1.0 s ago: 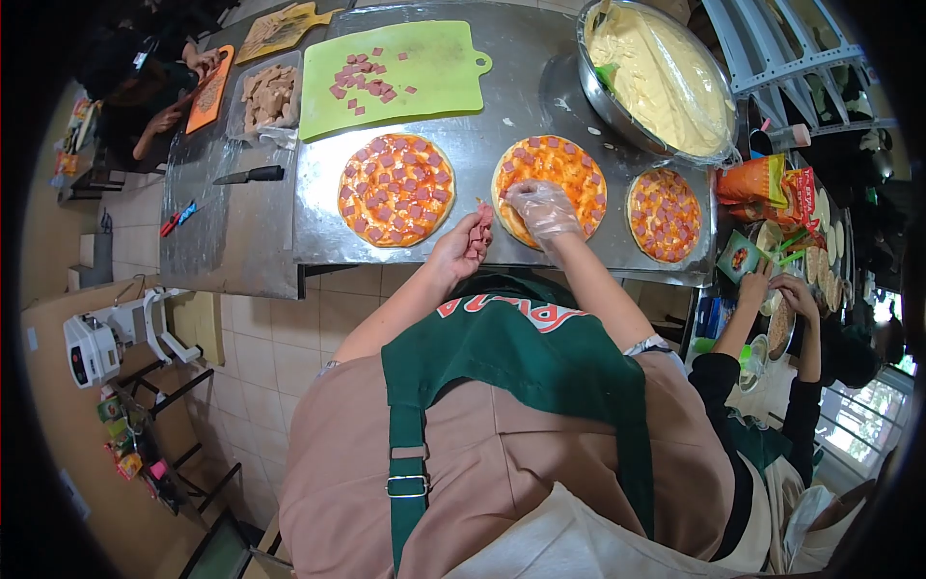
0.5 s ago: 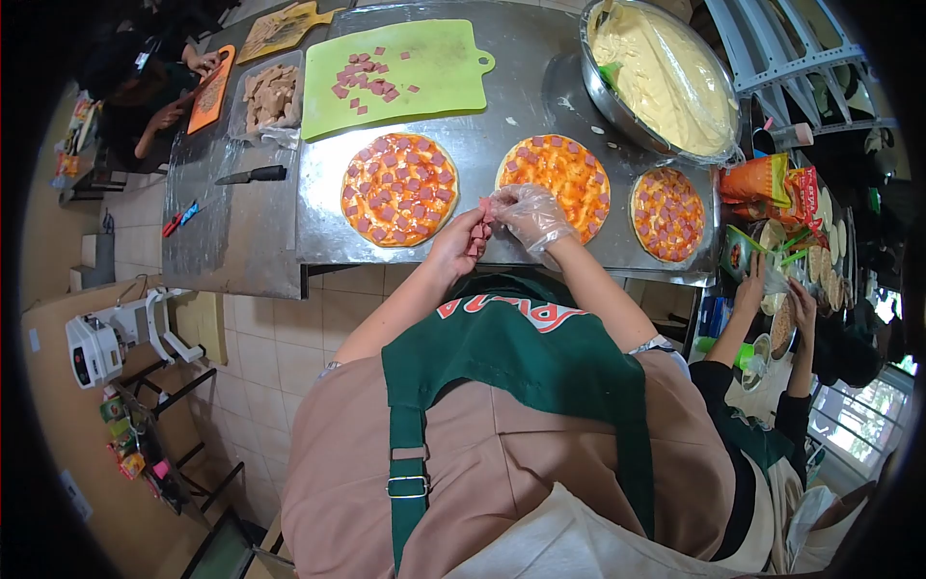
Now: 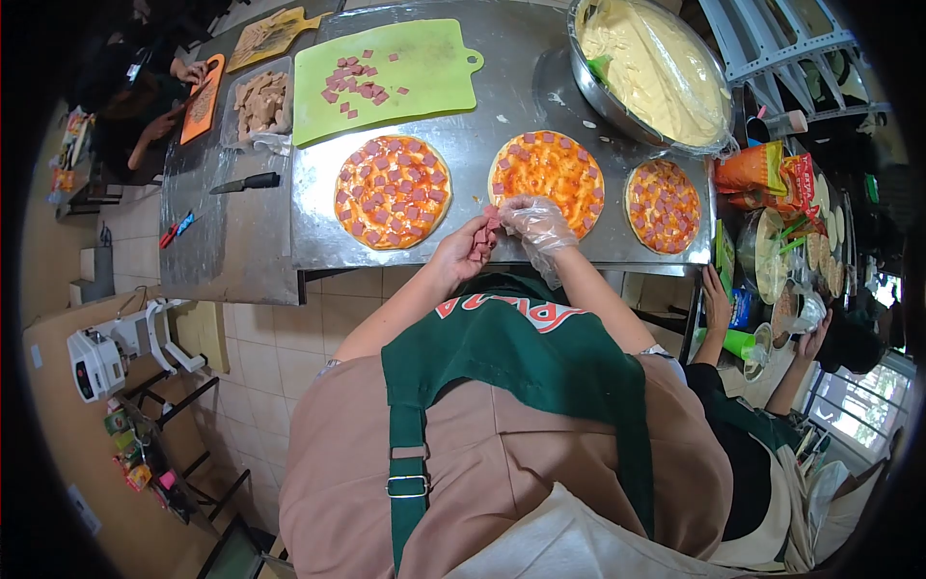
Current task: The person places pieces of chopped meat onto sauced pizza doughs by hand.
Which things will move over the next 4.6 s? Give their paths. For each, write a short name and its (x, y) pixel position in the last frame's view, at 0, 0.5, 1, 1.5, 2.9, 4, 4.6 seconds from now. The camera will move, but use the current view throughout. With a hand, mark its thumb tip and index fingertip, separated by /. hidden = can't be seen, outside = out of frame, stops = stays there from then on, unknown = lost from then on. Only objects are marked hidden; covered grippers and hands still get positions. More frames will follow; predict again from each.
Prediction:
handful of chopped pink meat: (483, 239) (478, 242) (486, 244) (479, 242) (495, 247) (505, 252) (504, 263)
left hand: (484, 215)/(491, 221) (476, 217)/(485, 225) (495, 221)/(503, 226) (485, 217)/(494, 222) (507, 220)/(511, 226) (520, 222)/(524, 226) (519, 240)/(520, 248)
right hand: (500, 213)/(502, 215) (498, 207)/(505, 205) (512, 204)/(508, 203) (520, 215)/(525, 213) (519, 231)/(522, 225) (530, 237)/(529, 234) (532, 252)/(533, 252)

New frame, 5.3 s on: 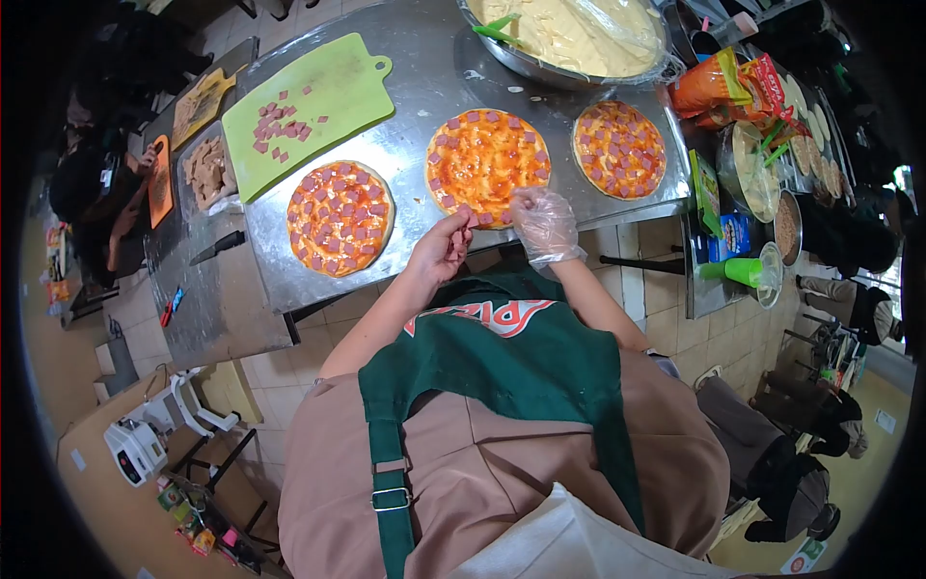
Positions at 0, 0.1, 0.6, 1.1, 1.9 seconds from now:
handful of chopped pink meat: (460, 239) (461, 239) (445, 235) (448, 232) (435, 231)
left hand: (464, 210)/(468, 217) (464, 210)/(469, 216) (437, 213)/(451, 205) (437, 207)/(461, 199) (427, 210)/(443, 201)
right hand: (517, 203)/(521, 194) (492, 212)/(492, 204) (494, 192)/(500, 192) (457, 208)/(462, 199) (481, 193)/(491, 191)

